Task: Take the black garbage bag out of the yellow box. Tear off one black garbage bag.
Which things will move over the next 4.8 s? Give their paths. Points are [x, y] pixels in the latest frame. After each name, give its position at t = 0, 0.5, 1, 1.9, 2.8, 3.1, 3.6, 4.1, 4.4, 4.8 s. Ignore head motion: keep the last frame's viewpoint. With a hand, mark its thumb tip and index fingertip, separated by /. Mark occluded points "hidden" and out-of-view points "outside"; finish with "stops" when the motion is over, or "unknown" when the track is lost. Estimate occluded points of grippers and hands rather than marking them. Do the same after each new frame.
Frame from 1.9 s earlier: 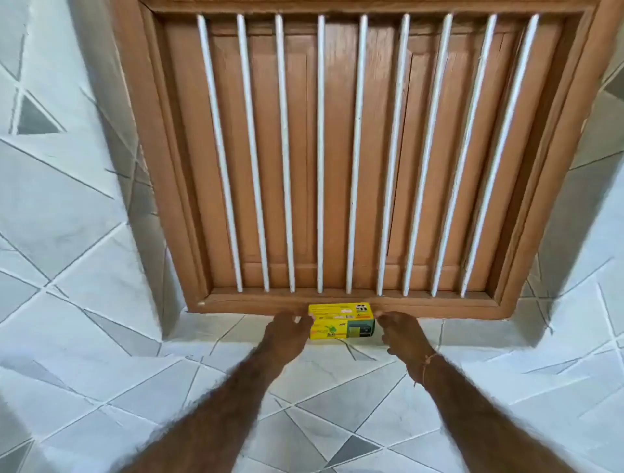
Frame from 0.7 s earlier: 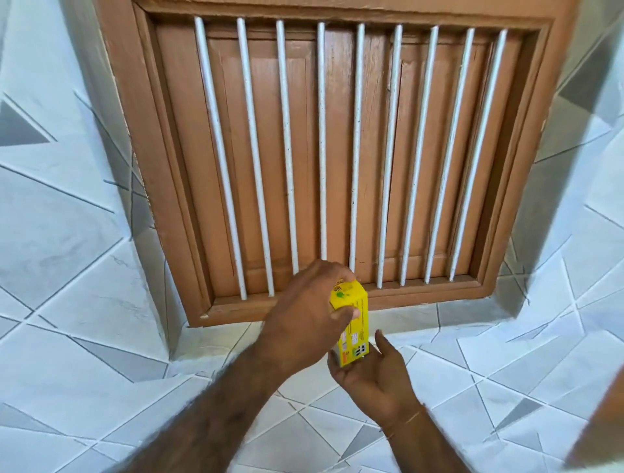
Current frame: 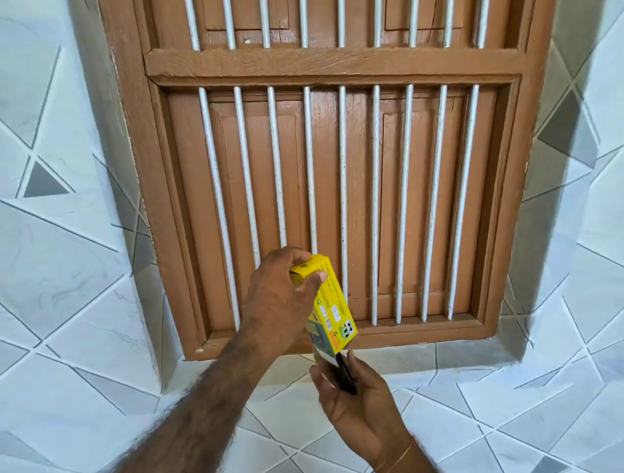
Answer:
yellow cardboard box: [326, 304] [292, 359] [302, 354] [296, 360] stops
roll of black garbage bags: [344, 375] [380, 365] [368, 375] [343, 381] [356, 410] [352, 406] [375, 397] [359, 381] [373, 380] [371, 377]
black garbage bag: hidden hidden hidden hidden [272, 385] [252, 425] [253, 415] [245, 442] [273, 420] [272, 410]
left hand: [321, 265]/[310, 251] [268, 350]/[265, 363] [280, 344]/[268, 349] [321, 355]/[327, 364] [193, 354]/[197, 365] [335, 356]/[330, 344] [300, 356]/[295, 364] [333, 354]/[333, 354] [326, 356]/[324, 364] [320, 353]/[316, 358]
right hand: [335, 358]/[318, 357] [391, 365]/[399, 354] [374, 363]/[382, 363] [329, 371]/[320, 367] [342, 382]/[332, 367] [322, 375]/[314, 365] [349, 390]/[343, 372] [343, 375]/[326, 361] [356, 373]/[347, 369] [352, 362]/[346, 358]

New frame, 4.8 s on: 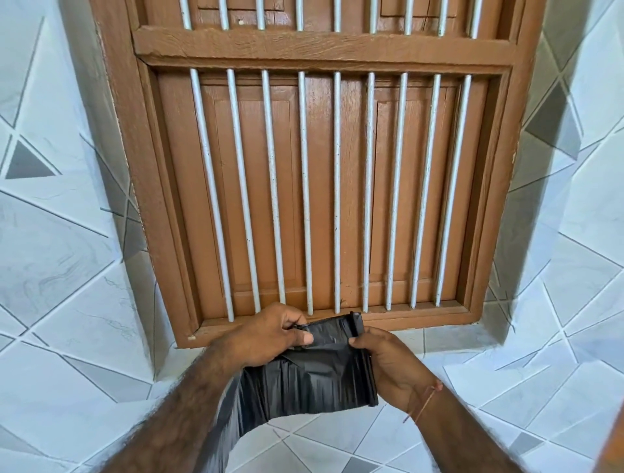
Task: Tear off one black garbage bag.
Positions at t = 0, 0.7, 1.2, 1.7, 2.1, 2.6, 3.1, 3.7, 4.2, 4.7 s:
roll of black garbage bags: [364, 359] [376, 358] [365, 359] [367, 360] [375, 362] [376, 364] [372, 363] [363, 371] [355, 367] [349, 373]
black garbage bag: [268, 392] [250, 382] [180, 410] [173, 394] [241, 402] [236, 397] [241, 405] [244, 415] [254, 420] [236, 423]
left hand: [315, 336]/[311, 341] [277, 335]/[272, 344] [337, 339]/[338, 336] [326, 335]/[323, 339] [315, 338]/[311, 344] [311, 339]/[309, 344] [316, 339]/[312, 348] [325, 340]/[314, 355] [324, 341]/[311, 360] [322, 349]/[314, 370]
right hand: [346, 345]/[339, 342] [362, 327]/[351, 335] [342, 324]/[327, 331] [349, 334]/[345, 337] [369, 333]/[352, 332] [354, 324]/[345, 329] [363, 305]/[342, 325] [338, 331]/[336, 328] [329, 330]/[329, 334] [326, 342]/[327, 351]

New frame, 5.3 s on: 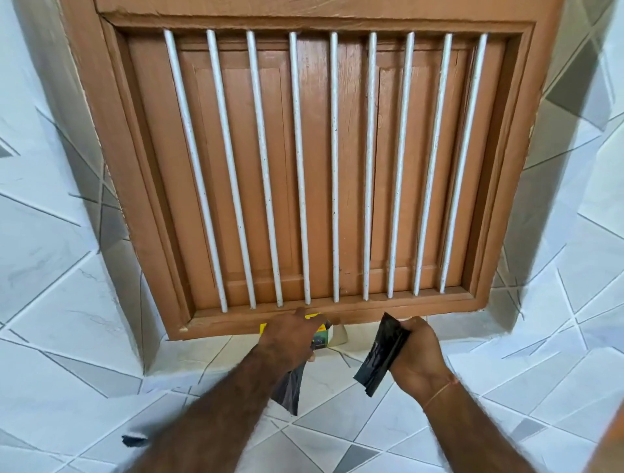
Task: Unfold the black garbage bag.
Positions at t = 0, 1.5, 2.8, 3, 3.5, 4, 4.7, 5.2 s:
yellow cardboard box: [300, 332] [308, 339] [311, 338] [314, 339] [320, 338] [316, 341] stops
roll of black garbage bags: [382, 354] [325, 333] hidden hidden hidden hidden hidden hidden
black garbage bag: [288, 390] [291, 420] [301, 416] [299, 416] [234, 372] [266, 353] outside hidden
left hand: [312, 356]/[324, 319] [328, 360]/[318, 298] [332, 349]/[323, 303] [330, 350]/[323, 302] [221, 298]/[224, 307] [212, 270]/[219, 272] outside outside
right hand: [395, 324]/[388, 322] [342, 316]/[342, 299] [329, 327]/[326, 338] [320, 336]/[322, 343] [343, 321]/[350, 328] [233, 419]/[243, 423] outside unknown

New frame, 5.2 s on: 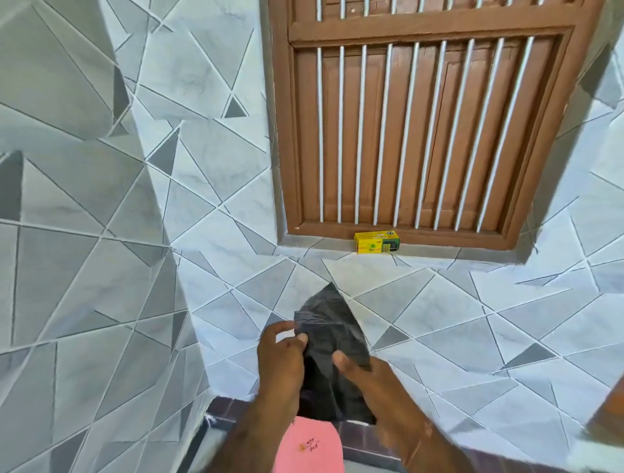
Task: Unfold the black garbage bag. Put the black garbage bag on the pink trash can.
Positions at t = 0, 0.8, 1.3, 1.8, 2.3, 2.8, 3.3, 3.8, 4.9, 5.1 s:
black garbage bag: [331, 361] outside outside outside outside outside outside outside outside outside
left hand: [301, 334]/[298, 320] outside outside outside outside outside outside [170, 446]/[171, 442] outside outside/[153, 464]
right hand: [330, 351]/[325, 362] outside outside outside outside outside outside outside outside outside

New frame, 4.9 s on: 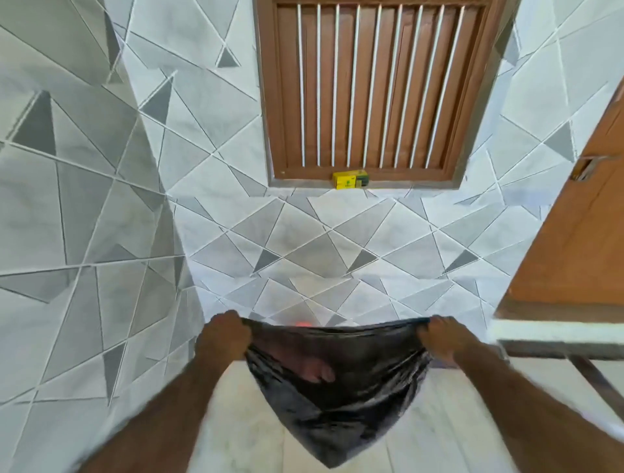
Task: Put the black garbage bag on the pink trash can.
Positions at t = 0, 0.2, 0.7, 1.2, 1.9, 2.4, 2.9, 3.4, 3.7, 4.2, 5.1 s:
black garbage bag: [336, 382] [331, 357] [350, 309] [421, 434] [410, 399] [388, 376] [337, 364] [274, 381] [255, 377] [261, 321] [266, 323]
left hand: [242, 329]/[234, 332] [231, 310]/[225, 307] [249, 362]/[268, 344] [382, 375]/[372, 363] [414, 347]/[404, 342] [357, 362]/[347, 352] [255, 375]/[248, 365] [188, 375]/[188, 378] [179, 374]/[177, 375] [203, 311]/[194, 314] [214, 320]/[214, 320]
right hand: [419, 330]/[425, 334] [428, 313]/[431, 305] [432, 366]/[429, 352] [406, 344]/[399, 341] [405, 330]/[400, 308] [429, 312]/[426, 303] [410, 320]/[404, 315] [350, 381]/[346, 378] [323, 361]/[325, 358] [319, 301]/[318, 306] [316, 302]/[317, 302]

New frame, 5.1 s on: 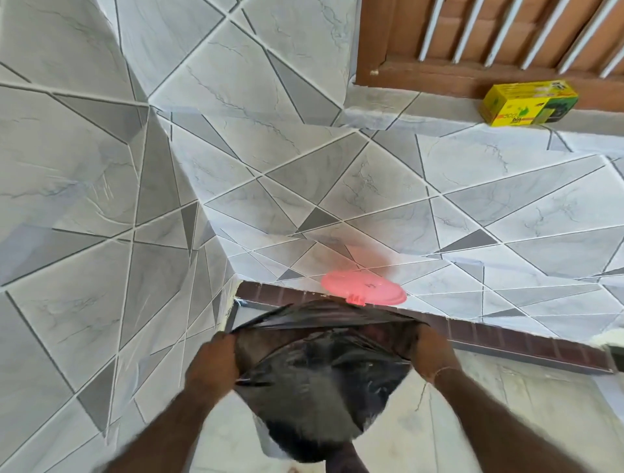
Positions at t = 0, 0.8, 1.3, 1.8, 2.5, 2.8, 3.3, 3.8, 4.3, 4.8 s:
black garbage bag: [325, 375] [360, 323] [361, 323] [352, 318] [351, 343] [353, 362] [350, 353] [349, 336] stops
left hand: [241, 363]/[241, 354] [314, 332]/[307, 300] [335, 337]/[328, 304] [324, 327]/[313, 301] [322, 353]/[315, 329] [304, 386]/[309, 359] [298, 360]/[300, 345] [315, 306]/[312, 312] [331, 304]/[333, 302] [314, 312]/[313, 323]
right hand: [410, 347]/[407, 338] [411, 338]/[408, 331] [398, 323]/[398, 320] [391, 327]/[394, 324] [384, 365]/[389, 343] [391, 389]/[398, 362] [393, 365]/[399, 346] [380, 316]/[384, 321] [382, 311]/[380, 313] [383, 319]/[380, 328]

